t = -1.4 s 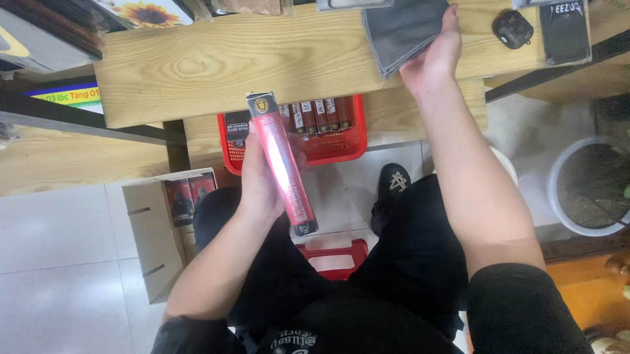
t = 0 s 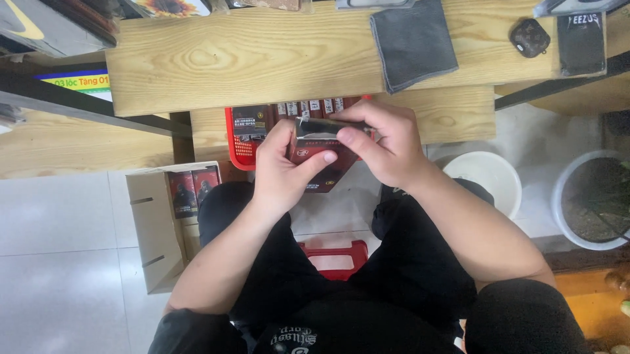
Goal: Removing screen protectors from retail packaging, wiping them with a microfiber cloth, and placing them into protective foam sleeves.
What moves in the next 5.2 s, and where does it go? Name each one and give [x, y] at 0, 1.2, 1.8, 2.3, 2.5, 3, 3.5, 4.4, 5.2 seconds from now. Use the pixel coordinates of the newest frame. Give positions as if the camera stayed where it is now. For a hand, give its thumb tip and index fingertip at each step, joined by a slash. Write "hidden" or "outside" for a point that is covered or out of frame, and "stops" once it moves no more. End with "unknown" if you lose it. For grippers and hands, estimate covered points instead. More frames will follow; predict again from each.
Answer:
red and black gorilla retail box: [325, 154] [324, 137] [321, 133] [315, 144] [313, 144] [323, 154] [322, 107] [273, 111] [229, 76]
stack of white sleeved screen protectors: hidden [326, 131] [328, 125] hidden hidden hidden hidden [350, 109] [393, 46]
left hand: [333, 152]/[313, 136] [329, 153]/[296, 145] [321, 148]/[295, 135] [331, 147]/[309, 142] [329, 148]/[305, 146] [326, 151]/[311, 137] [301, 134]/[271, 98] [211, 115]/[215, 92] [195, 108]/[173, 95]
right hand: [339, 129]/[332, 121] [339, 129]/[356, 94] [371, 102]/[381, 97] [316, 175]/[314, 143] [317, 161]/[309, 136] [331, 130]/[341, 129] [384, 67]/[386, 68] [346, 81]/[339, 85] [432, 26]/[426, 32]

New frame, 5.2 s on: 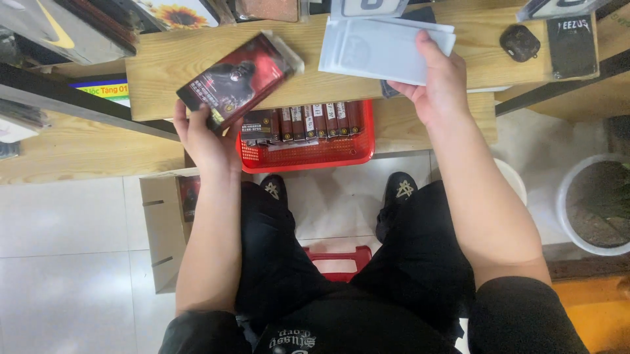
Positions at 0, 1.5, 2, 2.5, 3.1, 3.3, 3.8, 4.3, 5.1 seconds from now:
stack of white sleeved screen protectors: [386, 51] [336, 71] [318, 48] [327, 50] [331, 53] [331, 55] [330, 55] [321, 89] [320, 66]
left hand: [205, 110]/[185, 99] [361, 91]/[317, 45] [344, 73]/[296, 29] [349, 82]/[307, 35] [333, 79]/[314, 42] [333, 79]/[314, 45] [330, 78]/[317, 50] [327, 90]/[310, 65] [303, 69]/[289, 42]
right hand: [421, 32]/[417, 39] [333, 77]/[344, 35] [334, 69]/[337, 40] [339, 74]/[346, 35] [341, 76]/[345, 41] [342, 75]/[346, 40] [350, 75]/[343, 51] [339, 98]/[338, 82] [342, 68]/[348, 48]

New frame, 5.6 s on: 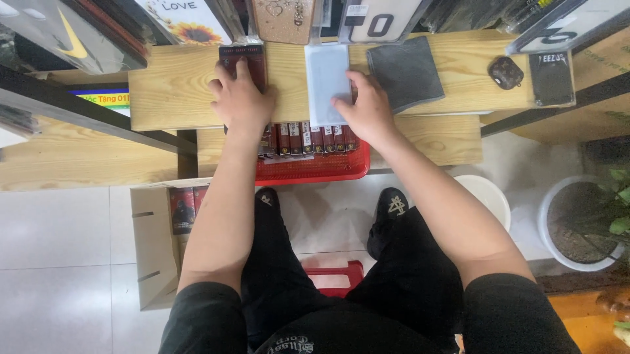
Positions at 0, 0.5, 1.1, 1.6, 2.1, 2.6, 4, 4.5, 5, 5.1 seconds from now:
single white foam sleeve: hidden hidden hidden hidden [328, 87] [315, 147] [310, 170] [356, 218] stops
black glass screen protector: hidden hidden hidden hidden hidden hidden [307, 114] [369, 167] [381, 161] [384, 160]
left hand: [272, 89]/[241, 63] [300, 88]/[276, 57] [331, 109]/[319, 85] [334, 115]/[324, 85] [334, 107]/[324, 81] [288, 99]/[327, 86] [280, 136]/[344, 155] [343, 188]/[388, 203] [349, 197]/[388, 211] [352, 197]/[391, 213]
right hand: [335, 100]/[348, 73] [327, 105]/[350, 72] [329, 107]/[352, 74] [334, 97]/[349, 84] [339, 86]/[342, 85] [331, 148]/[332, 152] [357, 155]/[341, 144] [402, 173]/[348, 140] [422, 153]/[368, 132] [427, 149]/[373, 131]

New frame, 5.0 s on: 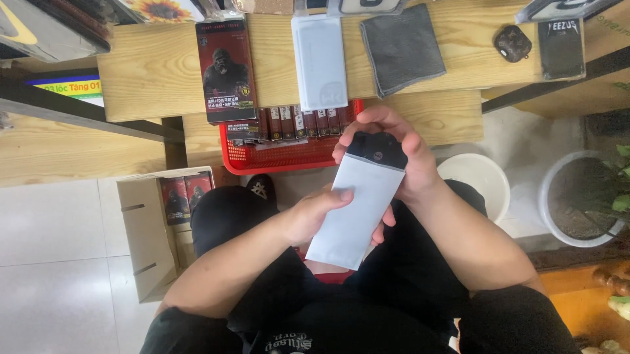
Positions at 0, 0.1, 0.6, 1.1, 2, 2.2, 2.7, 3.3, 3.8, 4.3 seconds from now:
single white foam sleeve: [355, 211] [356, 214] [360, 221] [342, 243] [315, 175] [300, 166] [278, 158] [325, 182] [292, 163] [313, 175]
black glass screen protector: [377, 150] [380, 150] [437, 114] [355, 182] [317, 170] [301, 161] [285, 152] [328, 183] [294, 155] [316, 172]
left hand: [343, 192]/[385, 203] [345, 192]/[388, 206] [358, 206]/[393, 225] [323, 156]/[383, 191] [276, 127]/[326, 120] [255, 125]/[316, 118] [237, 119]/[300, 115] [302, 148]/[346, 143] [253, 121]/[320, 129] [277, 134]/[338, 132]
right hand: [421, 142]/[362, 119] [428, 136]/[368, 117] [532, 52]/[471, 52] [412, 101]/[362, 112] [336, 185]/[307, 136] [322, 215]/[292, 166] [307, 255]/[273, 222] [355, 173]/[327, 125] [306, 261]/[273, 223] [327, 208]/[295, 163]

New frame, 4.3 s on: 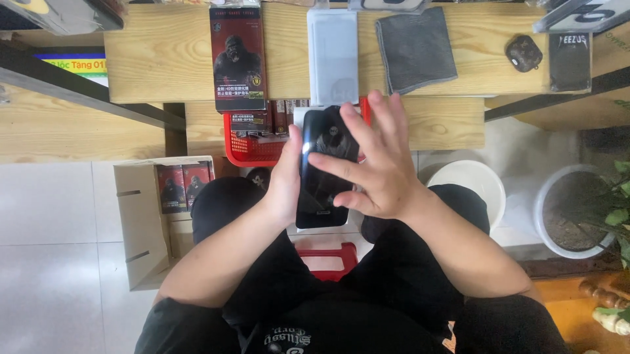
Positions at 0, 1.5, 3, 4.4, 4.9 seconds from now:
single white foam sleeve: [325, 170] [329, 177] [324, 168] [273, 131] [274, 138]
black glass screen protector: [328, 167] [337, 181] [331, 164] [273, 127] [282, 131]
left hand: [292, 126]/[352, 129] [325, 142]/[361, 131] [297, 131]/[345, 127] [222, 100]/[295, 91] [231, 104]/[252, 67]
right hand: [338, 204]/[309, 157] [350, 197]/[329, 141] [359, 163]/[363, 102] [333, 223]/[309, 186] [325, 234]/[300, 198]

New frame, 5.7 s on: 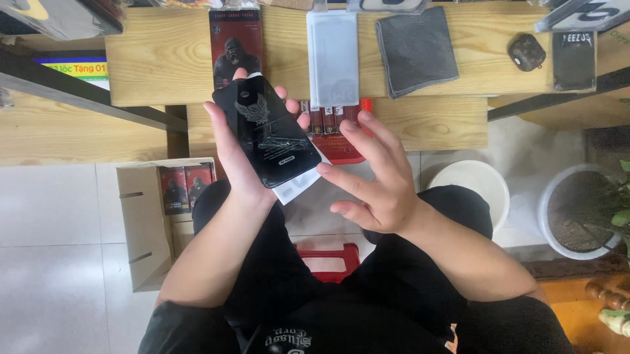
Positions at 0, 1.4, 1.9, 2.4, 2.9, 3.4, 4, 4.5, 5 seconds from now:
single white foam sleeve: [274, 143] [279, 153] [292, 155] [315, 168] [324, 174] [326, 164] [335, 162] [330, 142] [337, 147]
black glass screen protector: [267, 132] [285, 136] [308, 146] [332, 167] [333, 176] [337, 167] [348, 164] [367, 167] [371, 175]
left hand: [210, 104]/[243, 74] [239, 104]/[260, 78] [293, 122]/[293, 85] [318, 144]/[335, 104] [350, 178]/[352, 116] [357, 176]/[347, 110] [367, 180]/[353, 113] [330, 147]/[345, 110] [336, 148]/[356, 131]
right hand: [338, 209]/[320, 168] [327, 232]/[304, 193] [327, 220]/[303, 183] [338, 202]/[318, 163] [349, 195]/[330, 153] [358, 176]/[354, 118] [347, 164]/[355, 102] [408, 124]/[384, 93] [401, 167]/[388, 106]

